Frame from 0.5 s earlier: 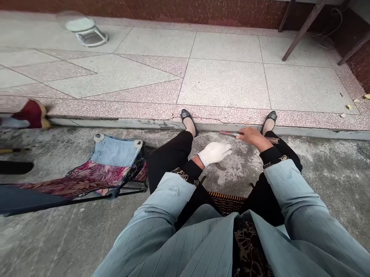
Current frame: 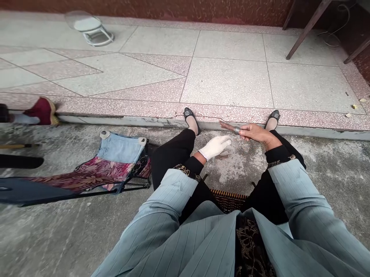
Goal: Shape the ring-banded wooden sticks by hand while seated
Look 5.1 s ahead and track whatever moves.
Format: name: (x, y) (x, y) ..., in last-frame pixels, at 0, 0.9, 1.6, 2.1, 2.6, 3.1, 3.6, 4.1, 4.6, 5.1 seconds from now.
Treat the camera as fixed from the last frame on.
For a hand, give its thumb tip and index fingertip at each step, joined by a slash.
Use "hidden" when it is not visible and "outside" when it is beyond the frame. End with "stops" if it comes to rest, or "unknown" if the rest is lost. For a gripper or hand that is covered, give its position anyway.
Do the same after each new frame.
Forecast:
wooden stick with metal ring band: (239, 131) (238, 134) (237, 157) (243, 127) (236, 146) (242, 131) (237, 142) (242, 140) (241, 127) (241, 129)
left hand: (230, 140)/(230, 144) (231, 141)/(230, 145) (229, 144)/(229, 147) (234, 146)/(232, 152) (228, 141)/(228, 145) (233, 147)/(230, 151) (231, 142)/(230, 146) (234, 150)/(232, 154) (233, 145)/(231, 150) (230, 143)/(229, 146)
right hand: (237, 134)/(240, 138) (237, 138)/(235, 140) (239, 159)/(236, 159) (239, 129)/(242, 132) (237, 148)/(236, 150) (239, 132)/(242, 134) (238, 145)/(238, 147) (239, 142)/(243, 143) (238, 130)/(240, 133) unknown

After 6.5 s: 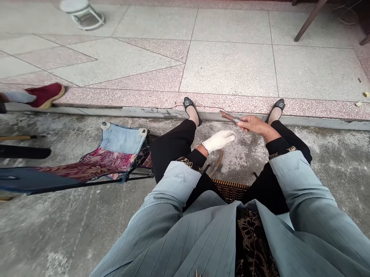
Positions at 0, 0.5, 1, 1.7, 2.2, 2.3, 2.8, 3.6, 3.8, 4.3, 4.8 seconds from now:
wooden stick with metal ring band: (239, 122) (242, 144) (242, 119) (240, 146) (244, 123) (243, 129) (242, 148) (242, 124) (243, 138) (244, 116) (240, 144)
right hand: (236, 125)/(242, 129) (241, 148)/(245, 147) (238, 121)/(244, 126) (243, 148)/(247, 149) (240, 126)/(245, 127) (242, 132)/(246, 132) (244, 154)/(248, 152) (239, 128)/(244, 130) (242, 142)/(246, 142) (240, 120)/(243, 124) (243, 148)/(243, 148)

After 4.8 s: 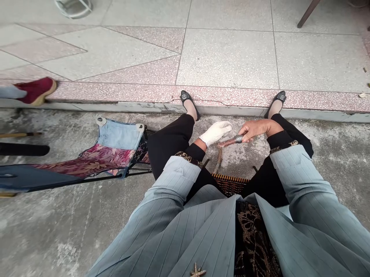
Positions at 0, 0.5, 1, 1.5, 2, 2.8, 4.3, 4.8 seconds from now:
wooden stick with metal ring band: (240, 138) (245, 131) (245, 108) (242, 138) (244, 110) (241, 126) (243, 135) (243, 113)
left hand: (234, 127)/(231, 131) (237, 134)/(234, 138) (235, 129)/(233, 135) (235, 132)/(233, 135) (239, 132)/(235, 138) (235, 129)/(232, 134) (233, 133)/(232, 137) (238, 133)/(236, 139)
right hand: (242, 143)/(243, 143) (243, 134)/(248, 134) (241, 112)/(244, 117) (243, 140)/(248, 140) (240, 113)/(245, 117) (242, 132)/(242, 133) (243, 140)/(248, 139) (239, 117)/(242, 119)

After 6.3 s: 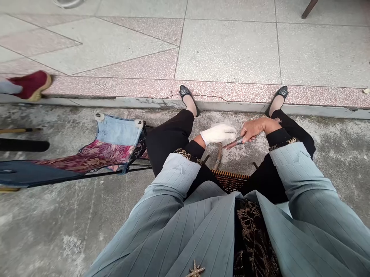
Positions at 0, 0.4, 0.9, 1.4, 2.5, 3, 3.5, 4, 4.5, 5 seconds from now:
wooden stick with metal ring band: (240, 140) (242, 110) (241, 133) (243, 106) (243, 109) (240, 137) (242, 119) (245, 105) (244, 109) (243, 109)
thin curved brown stick: (219, 155) (219, 155) (219, 155) (219, 155) (227, 142) (233, 146) stops
left hand: (238, 137)/(234, 139) (238, 125)/(235, 132) (234, 133)/(232, 137) (237, 127)/(234, 134) (238, 133)/(235, 137) (233, 125)/(230, 129) (237, 131)/(233, 136) (236, 126)/(234, 131) (236, 131)/(234, 135) (235, 127)/(233, 132)
right hand: (243, 145)/(247, 144) (241, 112)/(246, 116) (241, 137)/(245, 135) (239, 107)/(245, 113) (240, 112)/(245, 116) (243, 140)/(247, 140) (240, 123)/(246, 124) (243, 106)/(246, 112) (241, 114)/(247, 117) (239, 111)/(247, 117)

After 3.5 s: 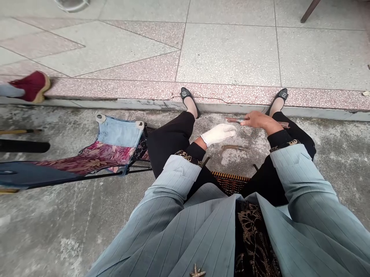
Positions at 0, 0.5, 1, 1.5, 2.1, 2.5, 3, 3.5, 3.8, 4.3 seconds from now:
wooden stick with metal ring band: (243, 121) (245, 107) (244, 111) (243, 111) (243, 132) (245, 106) (245, 120) (244, 109) (248, 101) (244, 138)
left hand: (237, 133)/(234, 137) (237, 127)/(234, 133) (236, 132)/(234, 136) (236, 129)/(233, 133) (234, 128)/(232, 133) (238, 131)/(235, 136) (236, 129)/(233, 134) (236, 124)/(234, 131) (239, 129)/(237, 136) (232, 125)/(230, 128)
right hand: (240, 125)/(247, 125) (244, 108)/(246, 114) (241, 115)/(248, 119) (240, 113)/(247, 119) (242, 137)/(252, 136) (243, 107)/(247, 113) (242, 122)/(249, 126) (244, 110)/(245, 115) (244, 100)/(248, 108) (244, 141)/(252, 140)

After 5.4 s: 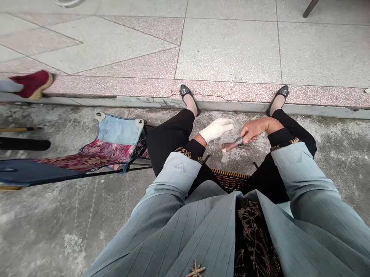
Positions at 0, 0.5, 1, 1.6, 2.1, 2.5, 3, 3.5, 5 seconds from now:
wooden stick with metal ring band: (241, 141) (243, 110) (241, 140) (245, 116) (248, 108) (247, 110) (246, 108) (247, 121) (247, 102)
thin curved brown stick: (234, 146) (234, 146) (234, 146) (234, 146) (234, 146) (234, 146) (234, 146) (234, 146) (224, 143)
right hand: (245, 145)/(247, 145) (239, 112)/(246, 117) (243, 142)/(247, 142) (244, 119)/(250, 120) (246, 112)/(247, 116) (244, 114)/(249, 116) (242, 111)/(244, 116) (244, 124)/(251, 124) (243, 102)/(249, 109)

